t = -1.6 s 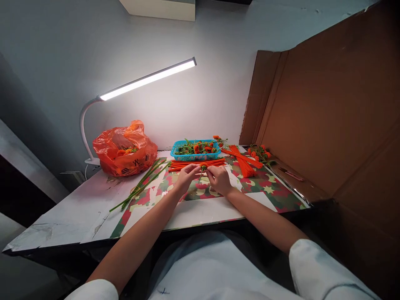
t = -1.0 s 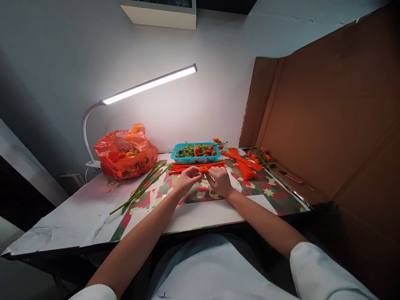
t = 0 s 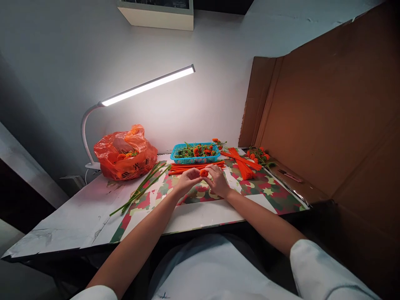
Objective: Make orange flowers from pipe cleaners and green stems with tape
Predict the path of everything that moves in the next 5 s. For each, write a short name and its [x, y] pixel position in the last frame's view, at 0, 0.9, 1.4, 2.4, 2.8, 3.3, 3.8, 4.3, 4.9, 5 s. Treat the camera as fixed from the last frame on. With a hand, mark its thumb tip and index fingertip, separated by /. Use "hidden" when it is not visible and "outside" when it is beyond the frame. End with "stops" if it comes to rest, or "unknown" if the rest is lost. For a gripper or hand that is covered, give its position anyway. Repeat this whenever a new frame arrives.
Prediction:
orange pipe-cleaner flower with green stem: [204, 173] [202, 171] [202, 172] [204, 172] [203, 173] [203, 172] [205, 177] [208, 182] [116, 143] hidden
left hand: [203, 178]/[201, 176] [202, 174]/[199, 179] [201, 176]/[199, 180] [201, 177]/[199, 182] [202, 178]/[200, 183] [201, 174]/[199, 179] [205, 179]/[208, 178] [207, 186]/[209, 185] [128, 144]/[136, 145] unknown
right hand: [202, 176]/[200, 171] [205, 173]/[204, 173] [202, 175]/[205, 176] [203, 175]/[206, 176] [203, 176]/[206, 176] [203, 175]/[205, 174] [200, 181]/[201, 164] [197, 187]/[194, 182] [202, 180]/[203, 162] [202, 180]/[203, 163]

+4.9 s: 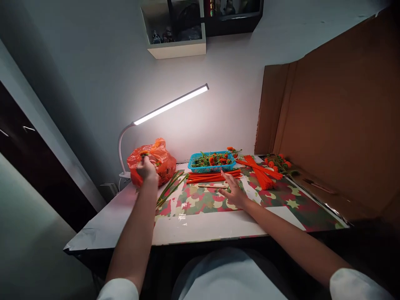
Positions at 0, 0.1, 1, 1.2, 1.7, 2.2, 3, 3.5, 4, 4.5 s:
orange pipe cleaner: hidden hidden hidden hidden hidden [221, 164] [229, 195] [162, 170] [175, 209] [174, 211]
orange pipe cleaner: hidden hidden hidden hidden hidden [221, 164] [231, 200] [249, 151] [253, 194] [248, 194]
right hand: [219, 189]/[220, 172] [219, 189]/[220, 172] [223, 189]/[220, 178] [223, 190]/[219, 180] [222, 193]/[218, 186] [223, 180]/[223, 173] [216, 171]/[210, 178] [236, 144]/[236, 151] [212, 185]/[215, 189] [214, 186]/[215, 192]

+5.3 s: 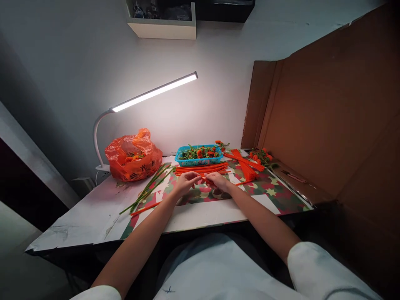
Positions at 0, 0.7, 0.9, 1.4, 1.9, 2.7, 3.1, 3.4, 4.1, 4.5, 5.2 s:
orange pipe cleaner: [160, 203] [159, 202] [159, 202] [163, 199] [167, 190] [166, 193] [168, 188] [169, 185] [166, 195] [169, 189] [165, 199]
left hand: [202, 177]/[201, 179] [203, 181]/[202, 183] [203, 181]/[201, 184] [202, 180]/[199, 184] [203, 181]/[202, 184] [202, 181]/[201, 182] [201, 180]/[203, 181] [202, 181]/[203, 183] [204, 182]/[200, 188] [204, 183]/[205, 183] [204, 180]/[201, 185]
right hand: [202, 174]/[202, 184] [203, 181]/[206, 184] [202, 182]/[206, 184] [203, 179]/[207, 182] stops

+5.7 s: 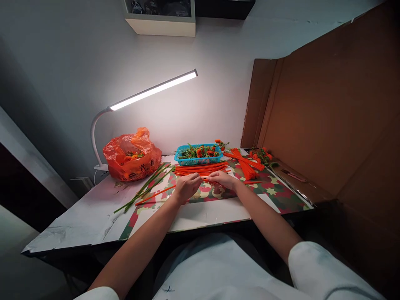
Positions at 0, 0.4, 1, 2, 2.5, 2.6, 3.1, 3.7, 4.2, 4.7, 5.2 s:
orange pipe cleaner: [167, 189] [167, 192] [163, 200] [156, 212] [155, 212] [155, 212] [150, 215] [146, 216] [145, 218] [144, 219] [141, 221]
orange pipe cleaner: [243, 182] [244, 185] [239, 184] [237, 184] [239, 185] [238, 185] [237, 185] [238, 184] [236, 182] [236, 184] [234, 179]
right hand: [206, 180]/[210, 184] [205, 182]/[208, 184] [206, 182]/[207, 185] [204, 177]/[205, 182] [204, 180]/[205, 183] [204, 180]/[204, 182] [203, 182]/[204, 185] [203, 182]/[204, 184] stops

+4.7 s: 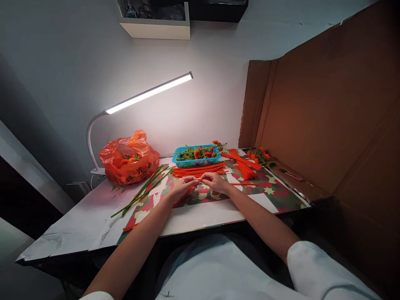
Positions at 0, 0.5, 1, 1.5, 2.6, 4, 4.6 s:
orange pipe cleaner: [141, 223] [139, 224] [143, 226] [163, 200] [162, 203] [169, 193] [166, 198]
right hand: [202, 181]/[200, 183] [203, 181]/[199, 183] [204, 179]/[203, 182] [204, 181]/[202, 183] [203, 179]/[203, 181] [206, 182]/[211, 186] [206, 184]/[211, 187]

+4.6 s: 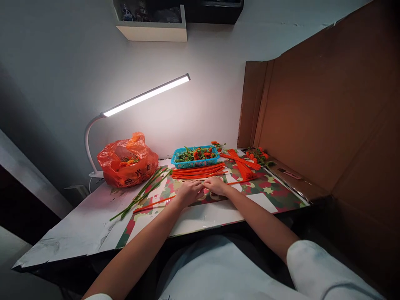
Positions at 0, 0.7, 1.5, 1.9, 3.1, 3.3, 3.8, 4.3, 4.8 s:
orange pipe cleaner: [166, 200] [161, 206] [159, 209] stops
right hand: [205, 185]/[211, 188] [203, 185]/[202, 189] [202, 185]/[204, 190] [203, 186]/[204, 191] [202, 186]/[204, 191] [202, 186]/[204, 191] [201, 183]/[202, 187] stops

